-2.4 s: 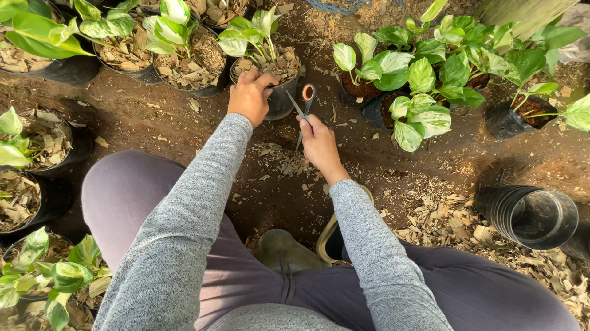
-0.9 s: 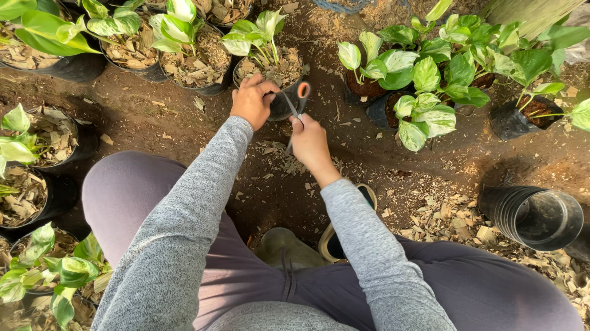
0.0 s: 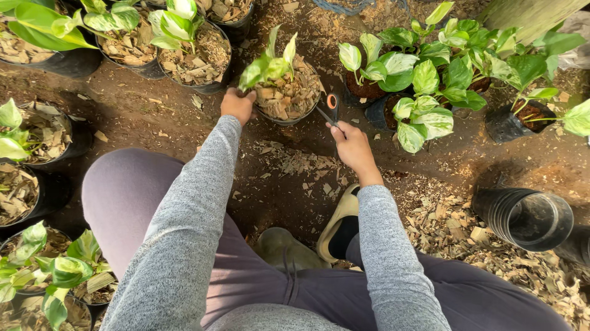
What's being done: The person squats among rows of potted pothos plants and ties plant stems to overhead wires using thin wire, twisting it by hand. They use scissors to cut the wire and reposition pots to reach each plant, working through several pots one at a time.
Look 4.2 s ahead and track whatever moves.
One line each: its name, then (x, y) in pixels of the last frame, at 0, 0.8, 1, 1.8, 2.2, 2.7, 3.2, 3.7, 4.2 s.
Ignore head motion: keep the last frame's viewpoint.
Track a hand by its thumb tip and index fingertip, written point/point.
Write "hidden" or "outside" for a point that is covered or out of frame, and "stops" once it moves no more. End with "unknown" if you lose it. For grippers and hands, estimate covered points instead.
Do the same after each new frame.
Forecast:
scissors with black and orange handles: (333, 118) (336, 129) (355, 143) (326, 119) (336, 110) (337, 101) (337, 119) (323, 131) (321, 126)
left hand: (254, 93)/(244, 93) (257, 104)/(253, 99) (250, 103)/(246, 96) (292, 118)/(275, 114) (267, 113)/(265, 88) (275, 106)/(275, 99) (280, 99)/(284, 91) (280, 112)/(296, 97) (292, 107)/(295, 104)
right hand: (333, 127)/(329, 122) (338, 136)/(334, 134) (355, 146)/(342, 147) (302, 114)/(316, 119) (314, 108)/(316, 111) (318, 100)/(315, 101) (328, 121)/(322, 126) (321, 134)/(314, 134) (320, 132)/(311, 132)

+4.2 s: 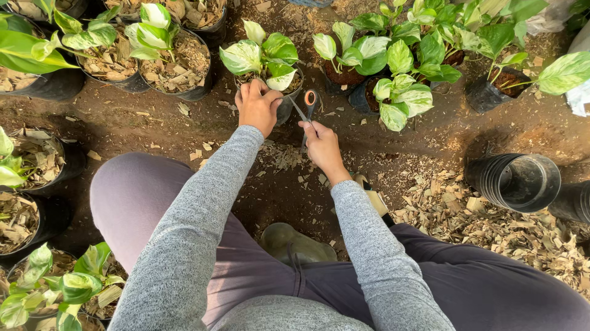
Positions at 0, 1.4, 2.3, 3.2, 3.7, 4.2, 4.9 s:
scissors with black and orange handles: (307, 118) (320, 124) (316, 101) (330, 89) (333, 91) (332, 106) (300, 123)
black pot of variegated pothos with wood chips: (271, 85) (273, 87) (281, 88) (287, 111) (289, 114) (269, 91) (269, 85)
left hand: (277, 103)/(279, 99) (279, 103)/(281, 99) (252, 113)/(252, 95) (254, 122)/(258, 92) (268, 134)/(267, 125) (271, 118)/(269, 112) (279, 106)/(279, 90)
right hand: (306, 123)/(298, 125) (321, 122)/(306, 129) (298, 99)/(306, 102) (319, 107)/(319, 107) (323, 110)/(324, 110) (323, 108)/(315, 113) (298, 131)/(293, 136)

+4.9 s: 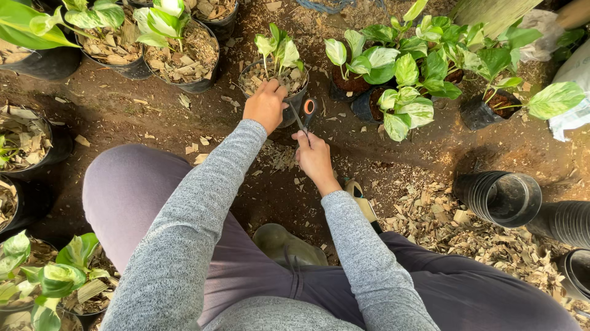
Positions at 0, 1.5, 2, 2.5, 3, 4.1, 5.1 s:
scissors with black and orange handles: (303, 125) (321, 137) (331, 147) (354, 147) (331, 129) (311, 118) (311, 118)
black pot of variegated pothos with wood chips: (275, 85) (282, 101) (284, 102) (280, 87) (275, 75) (278, 80) (278, 80)
left hand: (282, 107)/(284, 91) (298, 137)/(302, 128) (300, 135)/(302, 129) (294, 120)/(299, 114) (277, 111)/(284, 104) (146, 36)/(125, 25) (120, 152)/(90, 158)
right hand: (301, 133)/(294, 138) (323, 147)/(329, 152) (329, 151)/(321, 159) (352, 155)/(346, 157) (328, 138)/(329, 146) (333, 67)/(332, 65) (268, 117)/(265, 95)

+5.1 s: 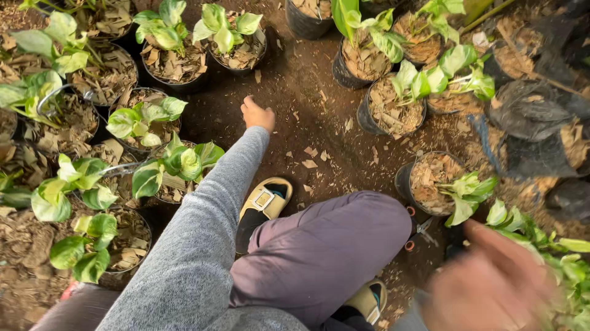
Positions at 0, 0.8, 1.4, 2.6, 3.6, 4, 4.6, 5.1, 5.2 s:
black pot of variegated pothos with wood chips: (433, 184) (433, 184) (433, 184) (433, 184) (472, 145) (482, 42) (450, 42) (433, 34) (431, 33)
left hand: (269, 106)/(250, 90) (484, 174)/(494, 144) (397, 142)/(401, 126) (402, 144)/(400, 130) (391, 77)/(377, 68) (406, 94)/(405, 80) (397, 102)/(403, 99) (388, 90)/(380, 51) (388, 89)/(382, 47)
right hand: (463, 238)/(479, 224) (469, 216)/(483, 206) (473, 217)/(487, 209) outside (468, 184)/(473, 182) (488, 87)/(480, 82) (461, 73)/(463, 75) (444, 66)/(443, 70) (441, 64)/(440, 68)

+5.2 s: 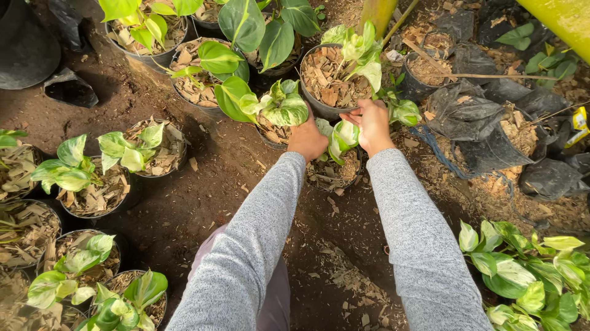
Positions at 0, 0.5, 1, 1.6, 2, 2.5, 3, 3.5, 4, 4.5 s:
scissors with black and orange handles: (402, 263) (402, 263) (402, 263) (402, 263) (402, 263) (402, 263) (402, 263) (402, 260) (414, 277) (402, 287)
black pot of pale-leaved pothos with wood chips: (158, 148) (158, 148) (158, 148) (161, 150) (182, 156) (312, 188) (421, 225) (374, 215) (388, 232) (386, 224)
left hand: (322, 136)/(301, 100) (320, 140)/(321, 125) (265, 150)/(262, 151) (169, 156)/(172, 156) (181, 165)/(191, 166) (239, 148)/(244, 158) (380, 191)/(378, 194) (346, 217)/(345, 215) (341, 243)/(356, 237) (353, 234)/(366, 230)
right hand: (362, 98)/(363, 101) (369, 97)/(359, 111) (395, 184)/(396, 186) (463, 254)/(459, 243) (462, 266)/(460, 252) (416, 282)/(416, 260) (388, 277)/(397, 262) (377, 268)/(398, 260) (400, 272)/(412, 265) (390, 280)/(389, 267)

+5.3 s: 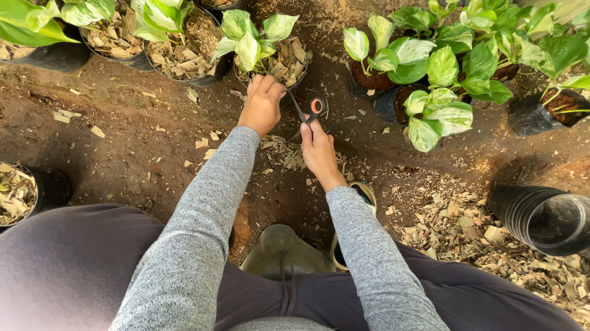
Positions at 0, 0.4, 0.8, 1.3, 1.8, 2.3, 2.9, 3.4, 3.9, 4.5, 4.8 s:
scissors with black and orange handles: (307, 118) (306, 120) (306, 131) (310, 135) (309, 135) (308, 131) (307, 134) (304, 135) (302, 135) (292, 138) (284, 132)
black pot of pale-leaved pothos with wood chips: (274, 64) (274, 68) (275, 70) (278, 75) (277, 76) (276, 73) (275, 78) stops
left hand: (281, 95)/(283, 91) (280, 99)/(282, 95) (282, 106)/(285, 102) (287, 111)/(287, 107) (288, 112)/(288, 109) (287, 112)/(290, 107) (279, 118)/(286, 111) (276, 116)/(286, 109) (274, 118)/(283, 110) (262, 116)/(271, 108) (261, 119)/(270, 110)
right hand: (304, 124)/(304, 116) (304, 127)/(304, 120) (306, 132)/(298, 130) (311, 131)/(296, 135) (311, 132)/(296, 138) (309, 130)/(298, 136) (307, 131)/(301, 139) (304, 132)/(300, 136) (304, 133)/(298, 134) (294, 133)/(282, 139) (290, 140)/(296, 140)

